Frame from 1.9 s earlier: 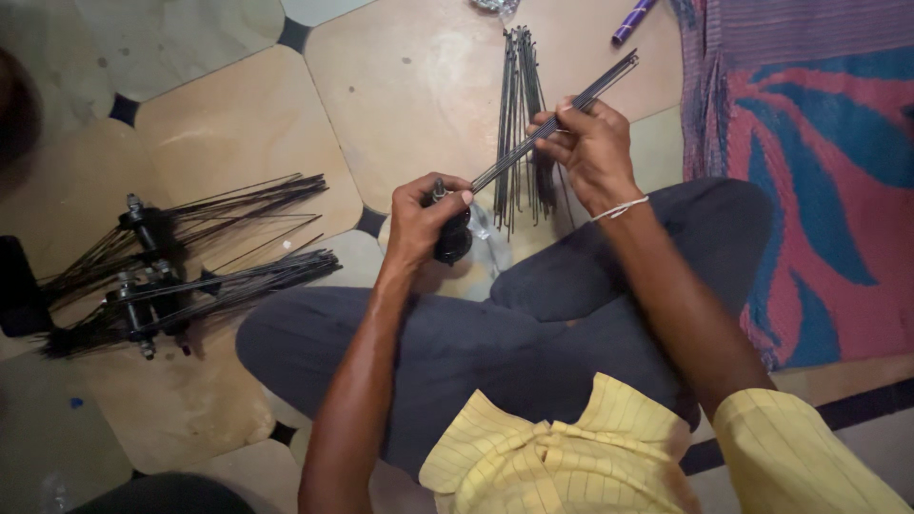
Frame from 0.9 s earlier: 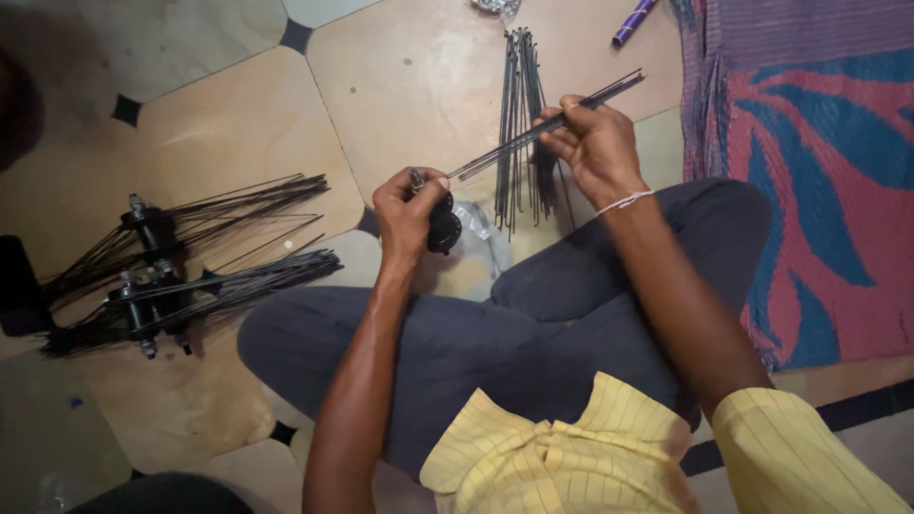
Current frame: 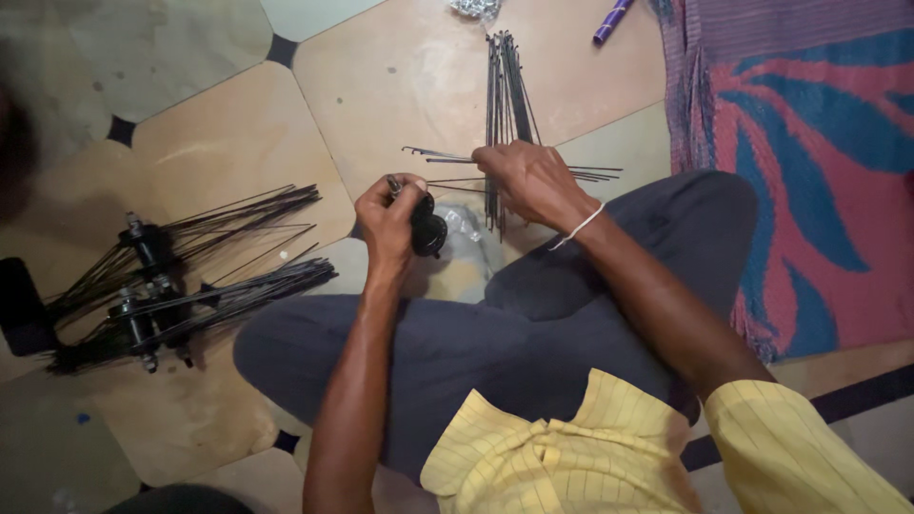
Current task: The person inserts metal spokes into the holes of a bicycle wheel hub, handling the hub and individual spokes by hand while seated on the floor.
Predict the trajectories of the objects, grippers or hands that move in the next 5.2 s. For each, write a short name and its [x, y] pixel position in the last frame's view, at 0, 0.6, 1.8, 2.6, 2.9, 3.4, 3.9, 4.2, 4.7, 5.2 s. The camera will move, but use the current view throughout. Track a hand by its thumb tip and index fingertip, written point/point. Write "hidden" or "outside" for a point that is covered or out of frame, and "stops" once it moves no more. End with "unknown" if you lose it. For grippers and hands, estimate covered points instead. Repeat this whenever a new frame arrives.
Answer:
black bicycle wheel hub: [426, 228] [425, 226] [375, 224] [420, 221] [424, 214] [428, 209] [506, 112] [520, 139] [525, 156] [531, 156]
bundle of black metal spokes: [514, 166] [511, 192] [590, 128] [674, 4] [648, 14] [609, 10] outside [761, 16] [721, 70] [683, 51]
left hand: [417, 183]/[422, 185] [415, 182]/[420, 180] [344, 195]/[337, 192] [376, 173]/[396, 190] [384, 168]/[393, 174] [393, 165]/[400, 163] [511, 79]/[500, 61] [529, 103]/[513, 83] [545, 119]/[526, 101] [547, 123]/[533, 104]
right hand: [495, 171]/[486, 160] [476, 195]/[474, 188] [576, 109]/[573, 117] outside/[648, 14] outside/[625, 17] [598, 1]/[602, 17] outside outside [746, 16]/outside [642, 47]/[674, 1]

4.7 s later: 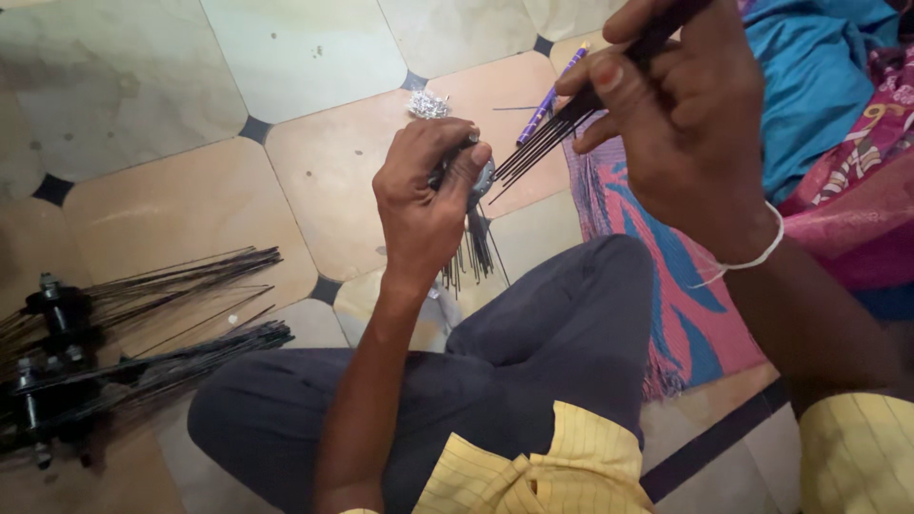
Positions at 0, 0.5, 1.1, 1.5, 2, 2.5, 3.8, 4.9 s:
black bicycle wheel hub: [471, 174] [475, 175] [465, 174] [445, 169] [457, 174] [463, 179] stops
bundle of black metal spokes: [600, 89] [585, 70] [574, 91] [559, 136] [583, 89] [584, 86] [576, 89] [550, 92]
left hand: [484, 146]/[470, 133] [485, 150]/[474, 137] [475, 159]/[465, 142] [448, 150]/[433, 134] [460, 156]/[449, 139] [467, 155]/[457, 139] [477, 156]/[469, 140] [471, 155]/[464, 143]
right hand: [608, 60]/[625, 36] [564, 68]/[577, 46] [554, 108]/[555, 100] [551, 133]/[552, 134] [621, 45]/[627, 24] [580, 74]/[593, 56] [575, 52]/[585, 44] [518, 83]/[533, 68]

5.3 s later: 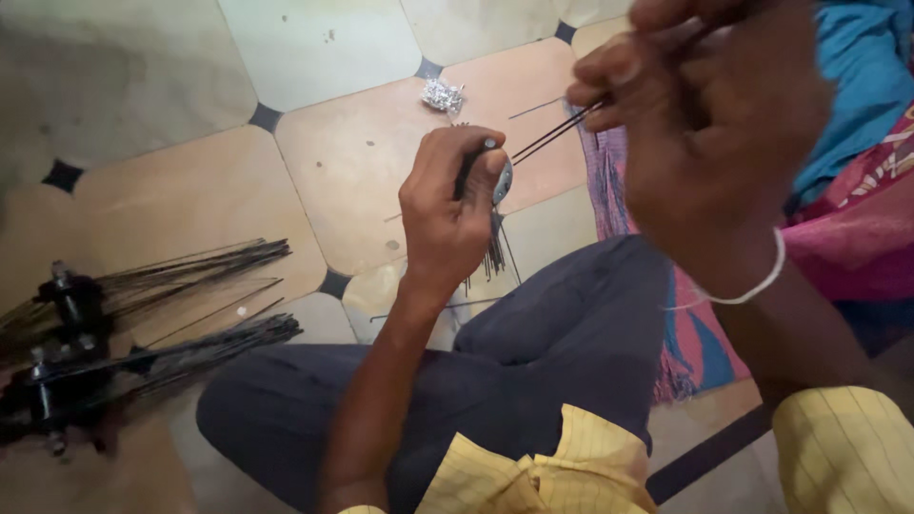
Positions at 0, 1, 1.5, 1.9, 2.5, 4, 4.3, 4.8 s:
black bicycle wheel hub: [496, 174] [503, 178] [510, 178] [452, 167] [257, 187] [364, 170] [361, 175] [368, 174]
bundle of black metal spokes: [628, 86] [668, 90] [643, 109] hidden hidden hidden hidden hidden
black metal spoke: [446, 306] [446, 306] [446, 306] [446, 306] [446, 306] [501, 185] [508, 182] [499, 182]
left hand: [499, 149]/[492, 140] [511, 159]/[511, 142] [520, 158]/[518, 145] [449, 140]/[443, 129] [238, 167]/[227, 160] [359, 143]/[343, 140] [356, 145]/[340, 144] [361, 140]/[343, 138]
right hand: [619, 45]/[627, 47] [665, 67]/[668, 47] [587, 100]/[603, 76] [542, 167]/[542, 152] [444, 248]/[436, 238] [509, 187]/[506, 180] [517, 185]/[517, 179] [514, 216]/[506, 211]

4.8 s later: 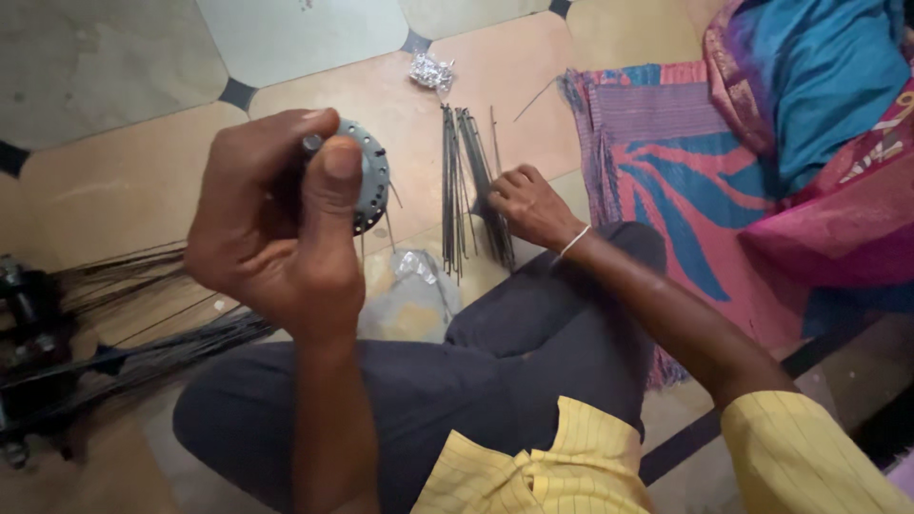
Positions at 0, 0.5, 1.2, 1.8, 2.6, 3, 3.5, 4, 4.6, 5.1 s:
black bicycle wheel hub: [353, 176] [360, 161] [408, 179] [433, 193] [442, 195] [442, 196] [452, 202] [421, 185] [419, 180] [462, 217]
black metal spoke: [500, 178] [488, 168] [634, 30] [579, 83] [648, 74] [652, 105] [683, 115] hidden hidden hidden
few black metal spokes: hidden hidden hidden hidden hidden hidden hidden [501, 197] [523, 159] [704, 127]
left hand: [344, 137]/[322, 133] [355, 133]/[337, 133] [423, 139]/[408, 127] [453, 163]/[433, 143] [457, 164]/[441, 144] [463, 169]/[447, 144] [465, 176]/[451, 154] [430, 152]/[420, 131] [420, 144]/[422, 134] [468, 181]/[474, 164]
right hand: [508, 201]/[499, 195] [487, 169]/[495, 161] [736, 7]/[669, 8] [550, 115]/[560, 101] [588, 94]/[623, 73] [556, 124]/[583, 103] [520, 136]/[540, 109] [487, 165]/[502, 165] [517, 134]/[519, 143] [804, 88]/[775, 59]

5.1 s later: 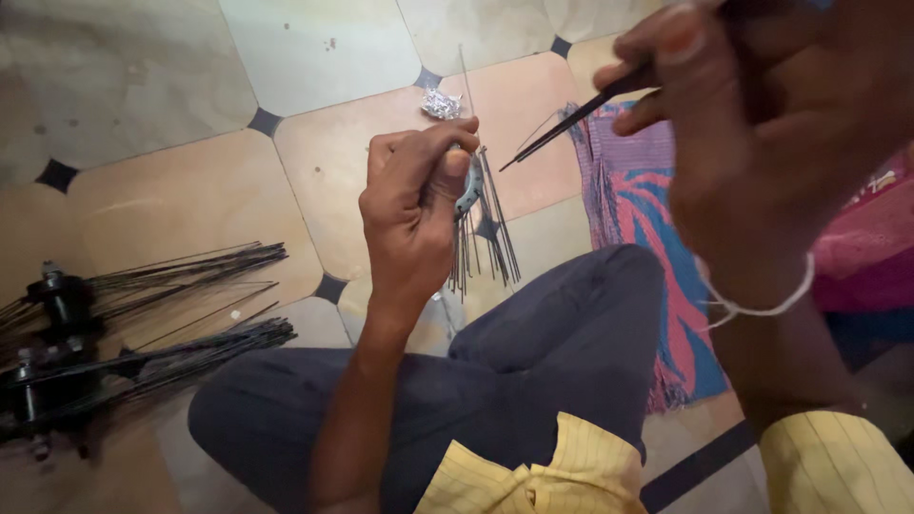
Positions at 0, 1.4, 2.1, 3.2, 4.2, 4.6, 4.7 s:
black bicycle wheel hub: [463, 183] [439, 175] [445, 179] [403, 165] [427, 199] stops
few black metal spokes: [636, 79] [605, 159] [601, 140] hidden hidden hidden hidden
black metal spoke: hidden hidden hidden [515, 184] [626, 128] [612, 129] [575, 131]
left hand: [467, 151]/[473, 139] [446, 139]/[441, 130] [447, 140]/[446, 142] [413, 132]/[389, 126] [444, 159]/[436, 156] stops
right hand: [696, 44]/[677, 27] [529, 163]/[552, 149] [515, 142]/[536, 126] [512, 146]/[516, 151] [600, 127]/[584, 136] [557, 131]/[547, 141] [550, 149]/[548, 146]

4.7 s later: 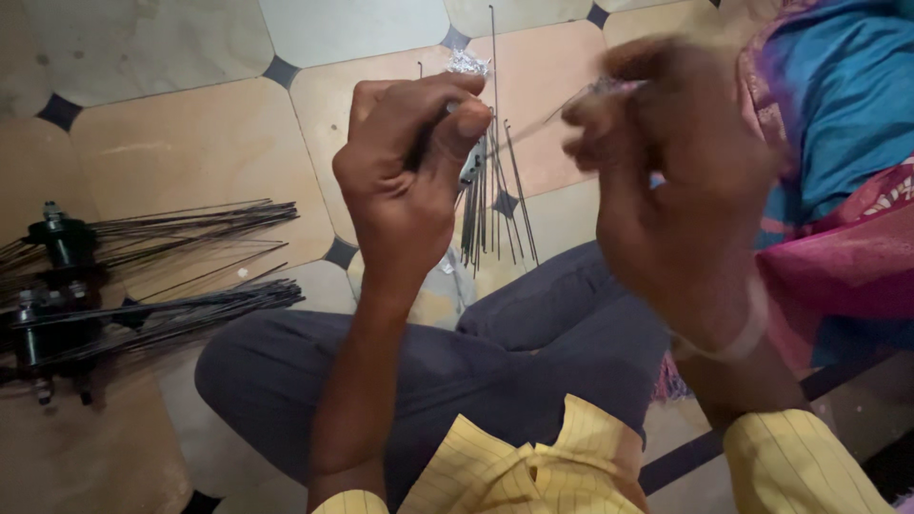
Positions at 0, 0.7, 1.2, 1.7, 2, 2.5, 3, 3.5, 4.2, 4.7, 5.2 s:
black bicycle wheel hub: [466, 157] [465, 158] [436, 136] [419, 64] [432, 102] [461, 157] [469, 161] [467, 161] [474, 171] [460, 166] [477, 169]
black metal spoke: [628, 89] [592, 117] hidden hidden hidden hidden hidden hidden hidden hidden hidden
black metal spoke: [494, 77] [494, 77] [494, 77] [532, 37] [534, 170] [599, 162] [707, 139] [696, 143] [661, 137] [702, 126] [609, 130]
left hand: [485, 114]/[477, 109] [483, 111]/[480, 103] [440, 93]/[438, 97] [412, 42]/[415, 66] [421, 73]/[427, 77] [465, 110]/[455, 99] [478, 114]/[475, 94] [476, 113]/[475, 94] [490, 123]/[487, 107] [456, 111]/[469, 101] [476, 122]/[482, 117]
right hand: [600, 106]/[596, 106] [560, 118]/[572, 90] [532, 84]/[539, 83] [532, 62]/[541, 56] [519, 179]/[539, 178] [567, 128]/[570, 121] [666, 100]/[676, 94] [652, 117]/[671, 109] [565, 127]/[604, 103] [667, 114]/[701, 100] [549, 153]/[570, 120]

